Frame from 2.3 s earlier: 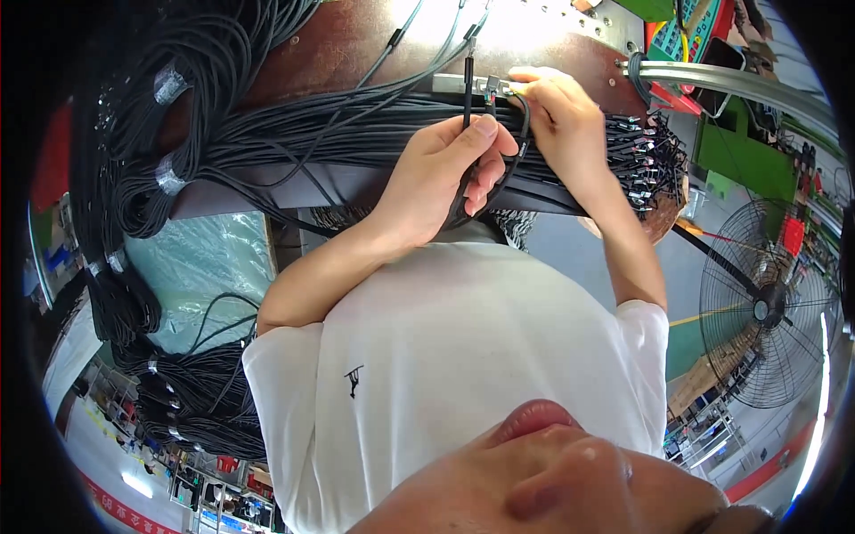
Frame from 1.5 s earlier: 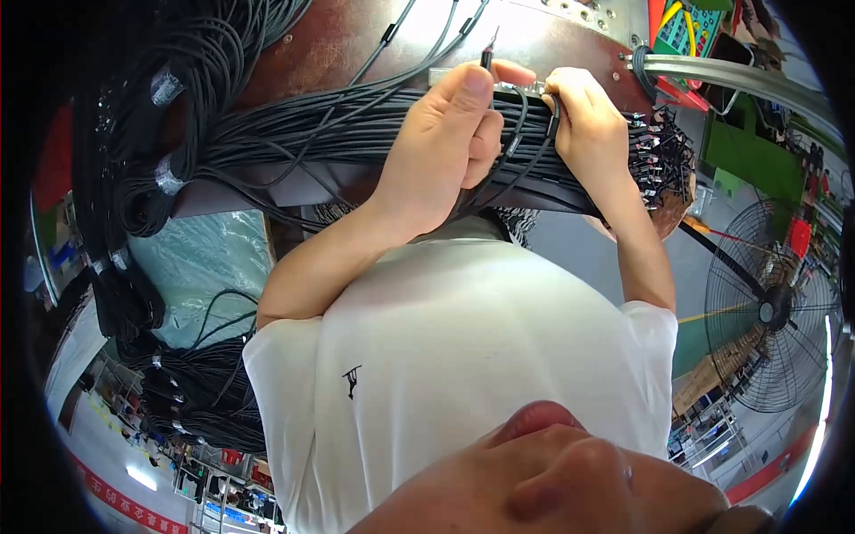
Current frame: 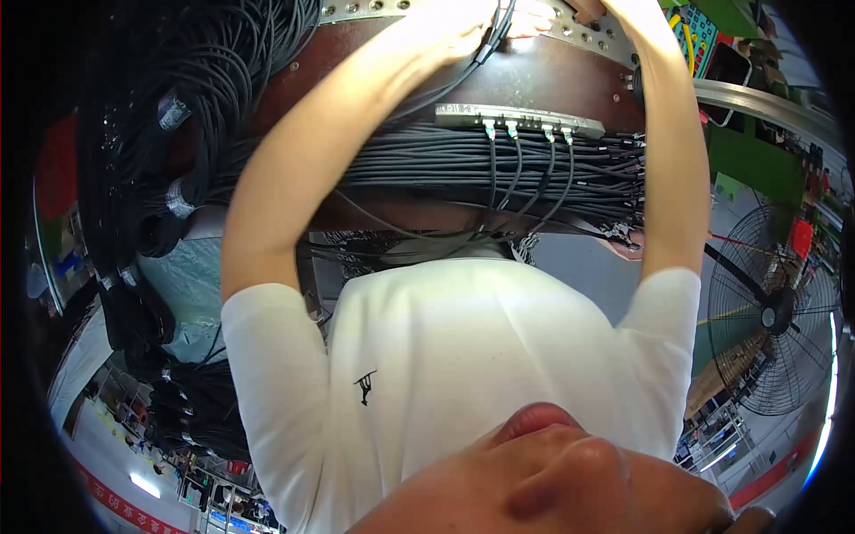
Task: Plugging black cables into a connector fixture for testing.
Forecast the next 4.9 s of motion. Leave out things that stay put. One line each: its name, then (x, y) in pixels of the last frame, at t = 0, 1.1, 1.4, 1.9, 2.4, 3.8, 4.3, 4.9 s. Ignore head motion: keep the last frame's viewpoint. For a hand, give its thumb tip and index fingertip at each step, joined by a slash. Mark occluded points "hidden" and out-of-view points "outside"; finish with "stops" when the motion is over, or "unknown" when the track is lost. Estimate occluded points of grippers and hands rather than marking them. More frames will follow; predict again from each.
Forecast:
bunch of four black cables: (521, 194) (517, 193) (480, 101) (467, 68) (477, 56) (398, 79) stops
left hand: outside (375, 112)/(397, 143) (509, 34)/(532, 75) outside outside (330, 228)/(328, 216) (338, 202)/(337, 190) (464, 301)/(490, 240)
right hand: outside (528, 124)/(524, 103) outside outside outside (577, 237)/(584, 219) (577, 217)/(581, 201) (573, 215)/(566, 203)

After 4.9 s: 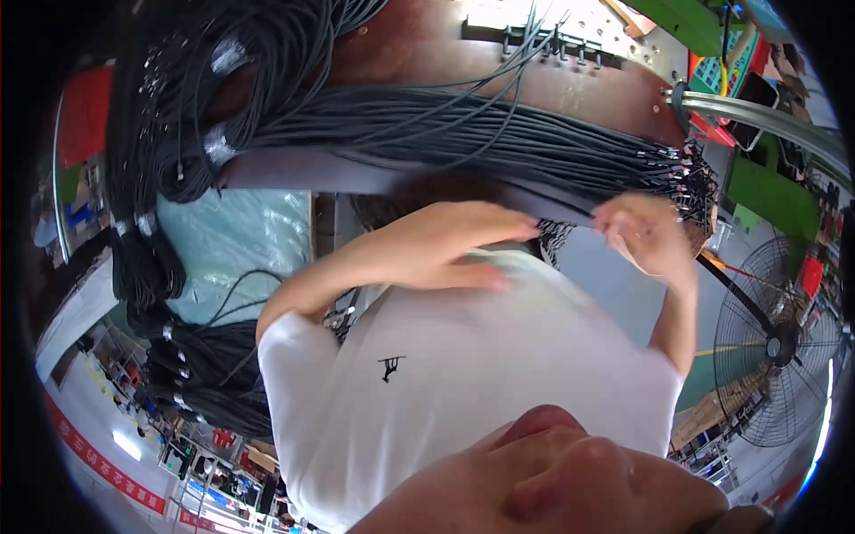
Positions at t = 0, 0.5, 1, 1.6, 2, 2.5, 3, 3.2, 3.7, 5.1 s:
metal connector fixture bar: (545, 40) (545, 40) (545, 40) (545, 40) (545, 40) (562, 82) (548, 92) (546, 94) (540, 92) (557, 95)
bunch of four black cables: hidden hidden hidden (683, 186) (575, 151) (511, 134) (464, 144) (498, 158) (526, 172) (556, 182)
black plastic molding runner: (553, 43) (604, 30) hidden hidden hidden hidden hidden hidden hidden hidden
left hand: (501, 284)/(533, 227) (349, 139)/(372, 80) (381, 107)/(369, 92) (687, 201)/(671, 218) (579, 170)/(579, 176) (516, 123)/(541, 156) (484, 117)/(506, 143) (505, 117)/(536, 158) (538, 138)/(559, 174) (584, 155)/(574, 202)
right hand: (609, 215)/(603, 204) (605, 36)/(618, 36) (687, 239)/(692, 238) (589, 195)/(579, 182) (607, 116)/(567, 107) (579, 87)/(588, 65) (556, 94)/(555, 85) (545, 101)/(546, 92) (567, 116)/(562, 96) (594, 115)/(598, 109)

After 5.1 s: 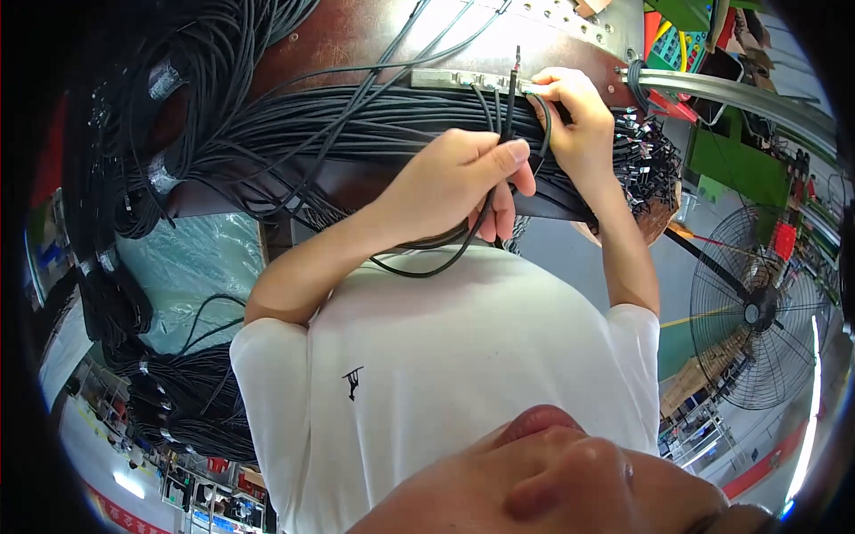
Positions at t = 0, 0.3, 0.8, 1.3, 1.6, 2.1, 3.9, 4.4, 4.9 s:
bunch of four black cables: (401, 56) (401, 56) (401, 56) (466, 46) (478, 68) hidden hidden hidden hidden
bunch of four black cables: (501, 174) (522, 194) (515, 180) (516, 174) (516, 174) (516, 174) (458, 53) (463, 59) (457, 57)
black plastic molding runner: hidden hidden hidden hidden hidden (448, 13) (465, 34) stops
left hand: (527, 144)/(521, 193) (570, 160)/(558, 213) outside/(442, 23) outside (501, 2)/(527, 35) unknown
right hand: (540, 99)/(544, 93) (548, 106)/(546, 85) (549, 105)/(556, 97) outside outside (507, 4)/outside outside outside outside

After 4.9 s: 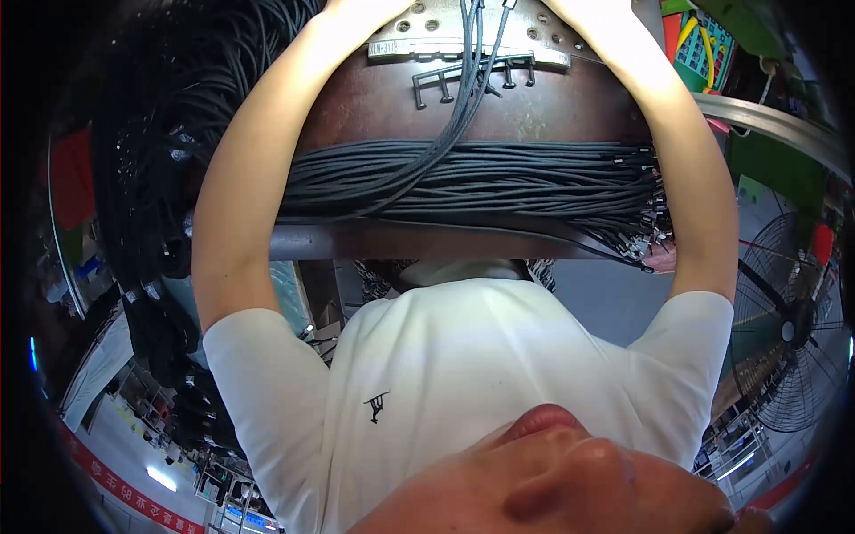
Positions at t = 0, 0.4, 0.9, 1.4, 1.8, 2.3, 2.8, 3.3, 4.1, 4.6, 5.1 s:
metal connector fixture bar: (465, 51) (465, 51) (465, 51) (465, 51) (465, 51) (465, 51) (501, 56) (541, 89) (530, 126) (503, 118) (510, 122)
bunch of four black cables: (470, 91) (405, 109) stops
bunch of four black cables: hidden hidden hidden hidden hidden hidden hidden (636, 219) (485, 166) (469, 200) (500, 209)
left hand: outside (368, 282)/(370, 267) (347, 233)/(346, 222) (355, 224)/(353, 211) (552, 267)/(588, 201) (306, 171)/(319, 134) (397, 176)/(384, 156) (630, 224)/(621, 248) (492, 181)/(518, 193) (464, 204)/(498, 214) (504, 208)/(527, 229)
right hand: outside (691, 237)/(700, 220) (586, 235)/(588, 218) (599, 232)/(608, 218) (532, 90)/(533, 60) (720, 192)/(734, 168) (537, 60)/(529, 36) (563, 82)/(550, 63) (542, 152)/(542, 125) (509, 124)/(519, 121) (543, 120)/(544, 118)

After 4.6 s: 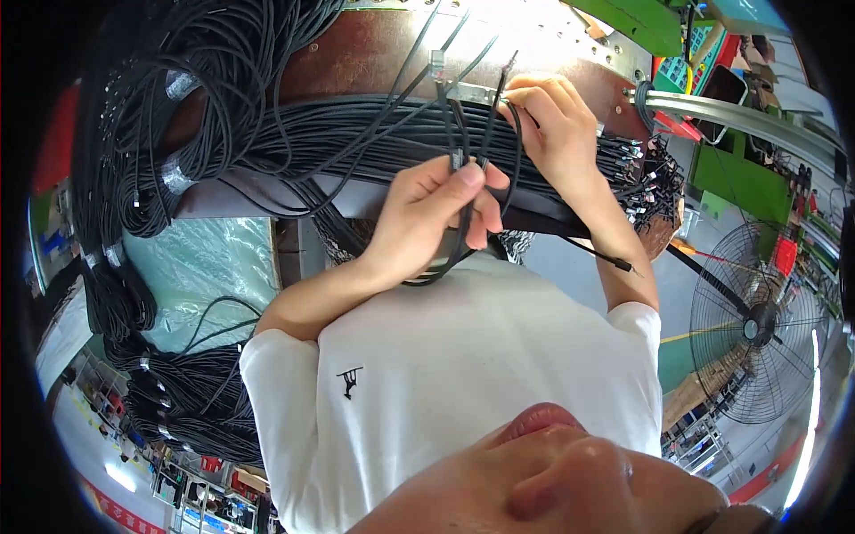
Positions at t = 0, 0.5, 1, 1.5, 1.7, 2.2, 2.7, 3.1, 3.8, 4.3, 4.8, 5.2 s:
metal connector fixture bar: (505, 97) (515, 99) (513, 98) (531, 106) (530, 106) (521, 101) (525, 108) (515, 108) (527, 103) (523, 107) stops
bunch of four black cables: (414, 77) (414, 77) (414, 77) (414, 77) (414, 77) (414, 77) (414, 77) (414, 77) (414, 77) (463, 58) (473, 52) hidden
bunch of four black cables: (468, 167) (497, 178) (504, 176) (560, 164) (559, 156) (545, 174) (562, 178) (542, 174) (547, 165) (544, 169) (533, 180) (533, 180)
left hand: (469, 165)/(497, 181) (505, 175)/(521, 200) (505, 128)/(534, 143) (549, 159)/(538, 189) (561, 162)/(542, 187) (556, 169)/(556, 215) (542, 199)/(537, 167) outside (483, 84)/(497, 63) outside outside (258, 39)/(277, 68)
right hand: (510, 104)/(521, 101) (544, 102)/(547, 98) (529, 107)/(529, 97) (566, 136)/(565, 118) (570, 136)/(572, 119) (549, 118)/(554, 107) (578, 123)/(579, 115) (571, 126)/(572, 121) (569, 126)/(572, 119) (575, 132)/(570, 119) outside (551, 11)/(549, 6)

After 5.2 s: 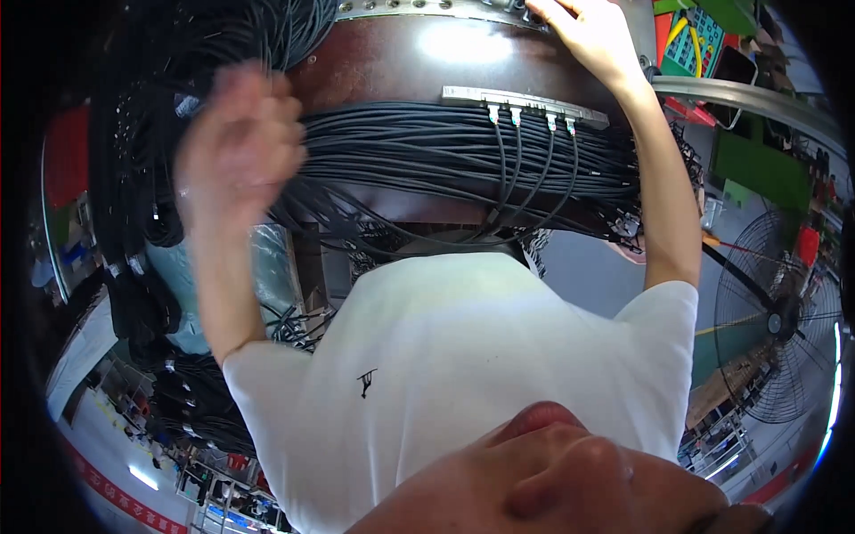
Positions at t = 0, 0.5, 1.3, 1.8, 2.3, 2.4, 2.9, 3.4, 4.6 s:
metal connector fixture bar: (526, 103) (490, 81) hidden hidden hidden hidden hidden hidden hidden
metal connector fixture bar: (514, 4) (490, 26) stops
bunch of four black cables: (532, 187) (506, 166) (479, 72) (483, 77) (477, 73) stops
black plastic molding runner: (528, 12) (494, 34) (494, 34) (494, 34) (494, 34) (494, 34) (494, 34) (494, 34) hidden
left hand: (241, 69)/(263, 95) (490, 137)/(510, 152) outside outside (335, 233)/(334, 223) (335, 224)/(333, 218) (341, 201)/(337, 195) (486, 284)/(510, 230) (645, 179)/(612, 175)
right hand: outside (518, 95)/(513, 75) outside outside (581, 243)/(584, 228) (572, 235)/(574, 223) (584, 219)/(582, 203) (574, 181)/(578, 162) (544, 218)/(548, 198)

